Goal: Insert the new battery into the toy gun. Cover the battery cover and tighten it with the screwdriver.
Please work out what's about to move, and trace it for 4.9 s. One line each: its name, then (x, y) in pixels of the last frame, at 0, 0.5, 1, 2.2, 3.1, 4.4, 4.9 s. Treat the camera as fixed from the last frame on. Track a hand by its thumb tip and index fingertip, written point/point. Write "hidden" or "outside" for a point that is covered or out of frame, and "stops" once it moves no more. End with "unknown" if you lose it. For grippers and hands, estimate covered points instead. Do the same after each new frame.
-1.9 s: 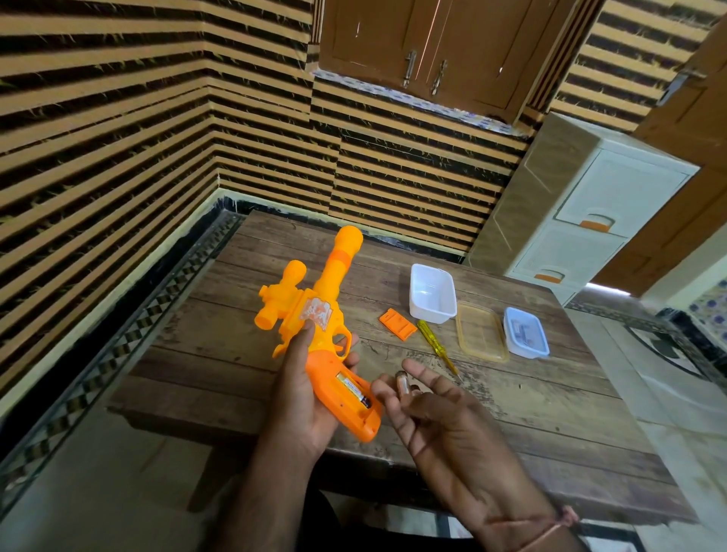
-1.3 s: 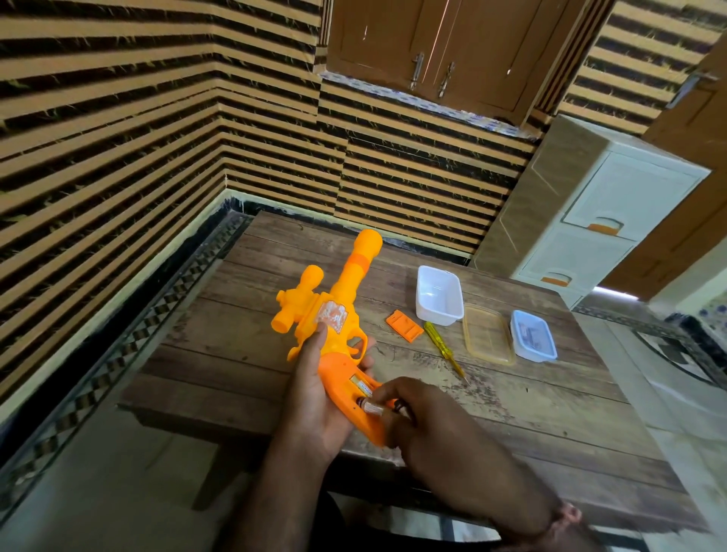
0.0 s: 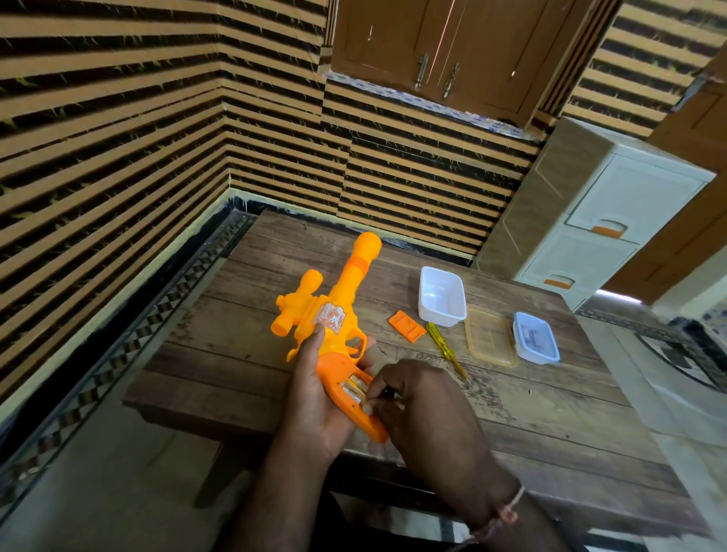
orange and yellow toy gun: (332, 327) (346, 330) (336, 329) (341, 330) (308, 318) (338, 340) (352, 342)
AA battery: (359, 394) (379, 398) (368, 392) (365, 396) (356, 375) hidden hidden
AA battery: (391, 394) (417, 364) (401, 386) (361, 408) (352, 386) hidden hidden
orange battery cover: (407, 327) (407, 327) (407, 327) (407, 327) (407, 327) (392, 416) (388, 414)
left hand: (323, 325)/(372, 338) (336, 325)/(378, 335) (326, 328)/(363, 337) (334, 326)/(381, 347) (310, 322)/(335, 315) (343, 343)/(365, 346) (360, 347)/(399, 356)
right hand: (369, 406)/(367, 397) (375, 365)/(390, 360) (391, 410)/(405, 380) (373, 428)/(371, 406) (398, 351)/(399, 359) (415, 404)/(394, 400) (390, 404)/(393, 385)

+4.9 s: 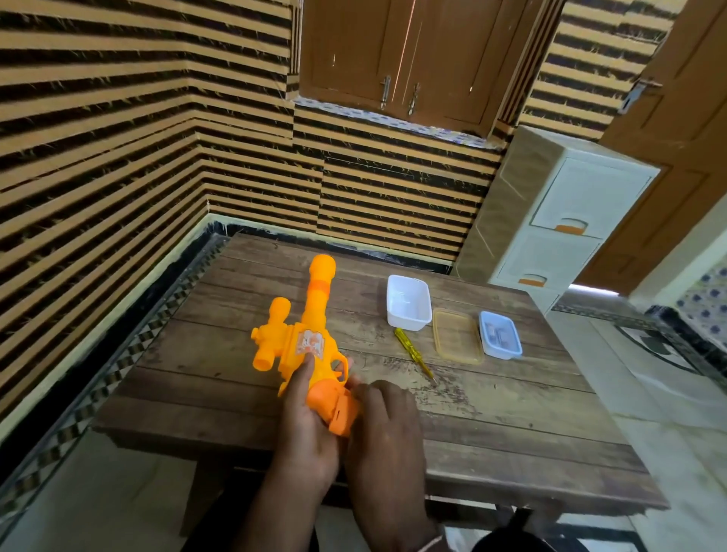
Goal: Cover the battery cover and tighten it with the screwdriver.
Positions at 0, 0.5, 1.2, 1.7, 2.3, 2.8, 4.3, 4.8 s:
orange and yellow toy gun: (311, 351) (293, 341) (297, 336) (292, 336) stops
orange battery cover: (343, 414) (323, 399) (326, 401) (322, 399) (337, 401) (332, 399) (321, 404) (331, 398)
left hand: (318, 354)/(357, 360) (300, 338)/(337, 347) (299, 336)/(339, 347) (297, 335)/(341, 344) (298, 340)/(339, 346) (291, 339)/(330, 346) stops
right hand: (344, 405)/(352, 387) (325, 398)/(335, 392) (323, 414)/(337, 389) (322, 409)/(331, 384) (324, 411)/(338, 380) (320, 421)/(347, 385) (316, 418)/(318, 381) (324, 406)/(328, 382)

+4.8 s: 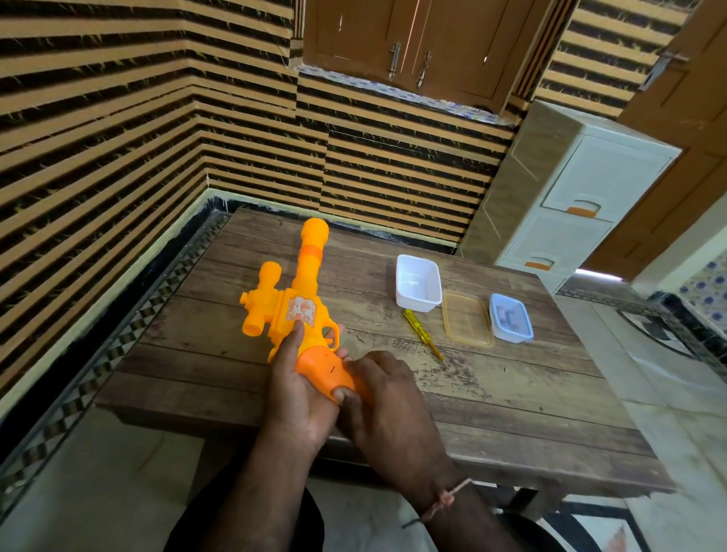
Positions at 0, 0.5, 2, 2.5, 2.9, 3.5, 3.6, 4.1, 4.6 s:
orange battery cover: (342, 379) (345, 371) (352, 370) (349, 369) stops
yellow screwdriver: (423, 335) (423, 335) (423, 335) (423, 335) (423, 335) (423, 335) (423, 335) (419, 328) (428, 319)
small metal screw: hidden hidden (454, 344) hidden hidden hidden (351, 374) stops
left hand: (305, 319)/(341, 324) (290, 316)/(318, 310) (305, 318)/(324, 306) (303, 315)/(338, 312) (303, 317)/(336, 313) (300, 316)/(326, 312) (299, 316)/(324, 310) (297, 318)/(316, 309) (298, 318)/(317, 309)
right hand: (336, 387)/(339, 363) (360, 375)/(360, 353) (456, 345)/(455, 345) (368, 376)/(354, 368) (366, 378)/(352, 374) (360, 399)/(351, 371) (376, 380)/(370, 362) (432, 338)/(425, 329) (410, 336)/(413, 325)

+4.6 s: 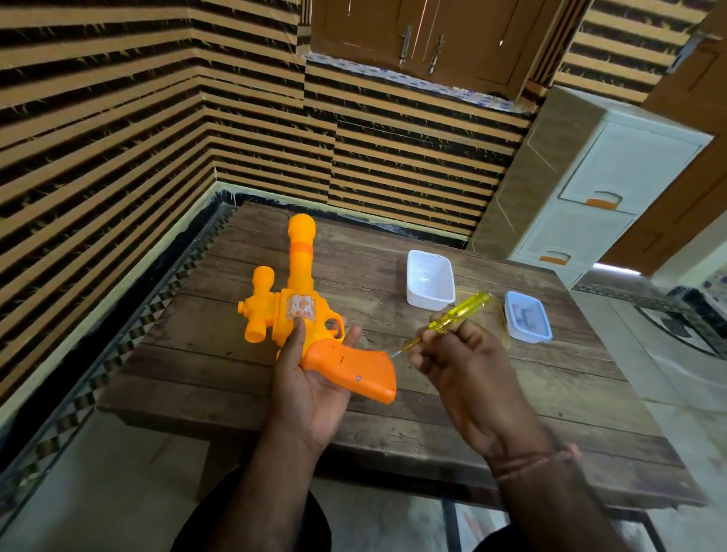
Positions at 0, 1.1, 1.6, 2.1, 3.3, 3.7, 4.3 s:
yellow screwdriver: (443, 322) (389, 341) (387, 335) (391, 359) (384, 370) (382, 368) (393, 360)
right hand: (423, 339)/(427, 327) (369, 359)/(389, 347) (380, 341)/(377, 291) (384, 339)/(430, 352) (376, 345)/(396, 341) (378, 348)/(395, 337) (387, 363)/(385, 333)

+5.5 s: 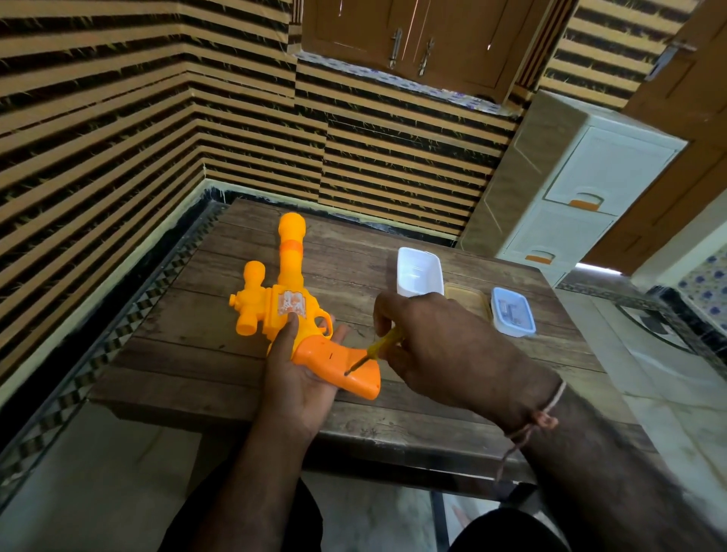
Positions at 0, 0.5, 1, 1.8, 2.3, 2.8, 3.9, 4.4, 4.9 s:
right hand: (379, 345)/(378, 326) (362, 342)/(380, 327) (365, 353)/(367, 323) (367, 343)/(375, 325) (366, 342)/(373, 313) (366, 344)/(378, 327) (366, 332)/(381, 320) (371, 343)/(387, 336) (363, 342)/(380, 329)

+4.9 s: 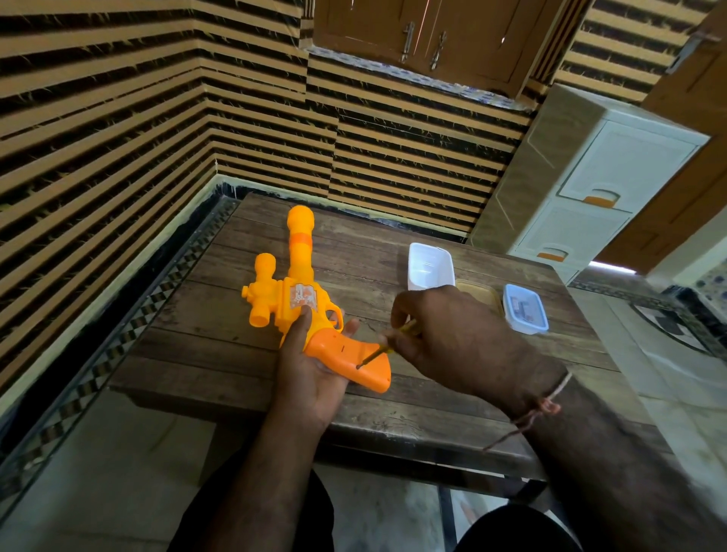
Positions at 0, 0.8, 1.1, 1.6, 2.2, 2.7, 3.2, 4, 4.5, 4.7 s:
yellow screwdriver: (390, 343) (387, 340) (386, 339) (386, 340) (387, 342) (386, 341) (390, 338) (420, 318) (420, 328) (416, 319)
right hand: (376, 335)/(393, 323) (385, 342)/(388, 319) (380, 344)/(386, 321) (365, 334)/(390, 319) (386, 347)/(379, 321) (382, 346)/(387, 325) (372, 341)/(386, 321) (420, 306)/(445, 319) (428, 342)/(431, 326) (422, 347)/(400, 334)

